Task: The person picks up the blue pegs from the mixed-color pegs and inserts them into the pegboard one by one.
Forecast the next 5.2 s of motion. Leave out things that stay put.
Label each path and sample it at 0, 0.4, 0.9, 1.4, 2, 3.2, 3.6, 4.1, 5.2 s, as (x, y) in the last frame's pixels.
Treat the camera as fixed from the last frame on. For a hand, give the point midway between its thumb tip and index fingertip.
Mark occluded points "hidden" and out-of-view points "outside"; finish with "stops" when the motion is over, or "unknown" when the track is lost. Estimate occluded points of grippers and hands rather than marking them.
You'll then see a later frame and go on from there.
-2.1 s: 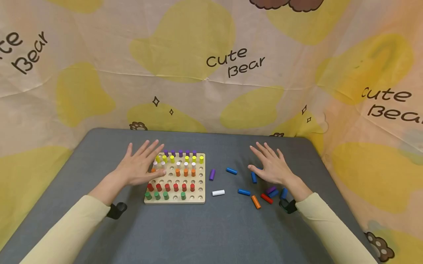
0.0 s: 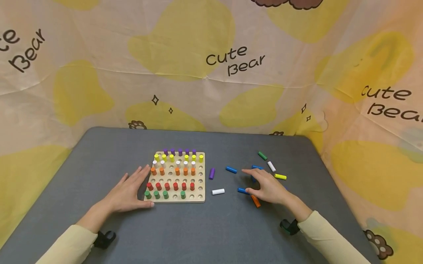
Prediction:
blue cylindrical peg: (243, 191) (243, 191) (243, 191) (243, 191) (243, 190) (236, 183) (226, 178) (211, 170) (180, 164)
right hand: (242, 182) (241, 184) (241, 185) (239, 189) (239, 190) (231, 184) (221, 179) (207, 171) (176, 165)

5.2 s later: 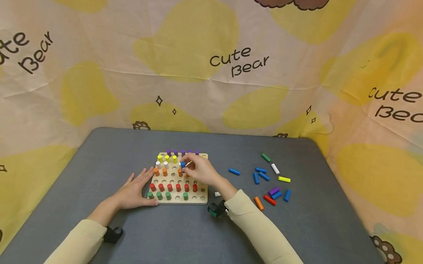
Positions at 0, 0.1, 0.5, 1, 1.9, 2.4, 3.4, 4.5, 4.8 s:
blue cylindrical peg: (183, 165) (180, 166) (168, 170) (160, 174) (156, 176) stops
right hand: (179, 166) (176, 168) (163, 172) (155, 175) (151, 176) (151, 176) (162, 176) (211, 164) (220, 162)

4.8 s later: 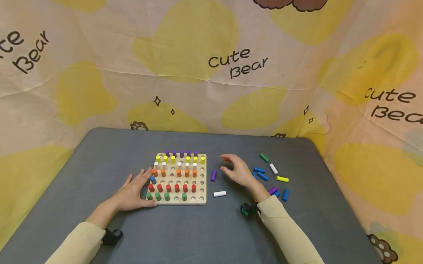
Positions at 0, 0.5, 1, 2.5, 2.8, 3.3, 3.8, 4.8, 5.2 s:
blue cylindrical peg: hidden hidden (233, 170) (232, 168) (227, 165) (217, 160) (204, 156) (181, 163) (170, 169)
right hand: (218, 163) (226, 165) (228, 170) (226, 168) (221, 165) (212, 161) (200, 158) (176, 164) (166, 170)

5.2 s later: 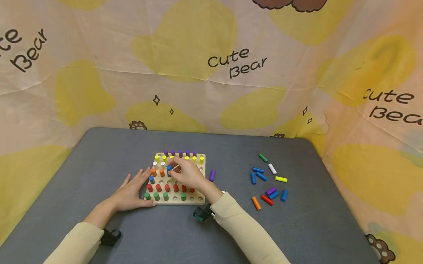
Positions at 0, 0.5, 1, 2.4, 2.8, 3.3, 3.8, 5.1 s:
blue cylindrical peg: (169, 169) (163, 175) (161, 177) stops
right hand: (165, 170) (158, 176) (156, 177) (160, 174) (172, 174) (190, 172) (217, 168) (250, 177)

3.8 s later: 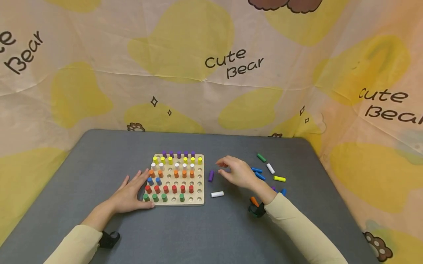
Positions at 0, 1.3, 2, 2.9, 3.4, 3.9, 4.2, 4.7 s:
blue cylindrical peg: hidden (252, 176) (247, 177) (235, 176) (234, 174) (234, 175) (235, 175) (234, 171)
right hand: (215, 169) (248, 177) (245, 177) (233, 176) (231, 175) (231, 176) (232, 176) (231, 172)

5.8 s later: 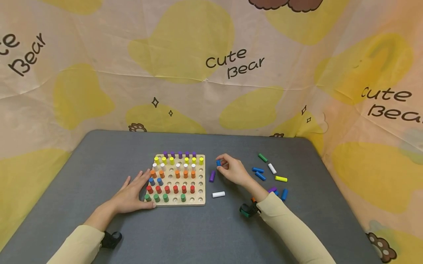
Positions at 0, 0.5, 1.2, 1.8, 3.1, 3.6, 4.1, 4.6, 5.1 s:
blue cylindrical peg: (219, 164) (208, 164) (191, 168) (177, 172) (168, 179) stops
right hand: (215, 164) (204, 165) (186, 169) (173, 174) (163, 179) (163, 179) (172, 177) (191, 176) (213, 172)

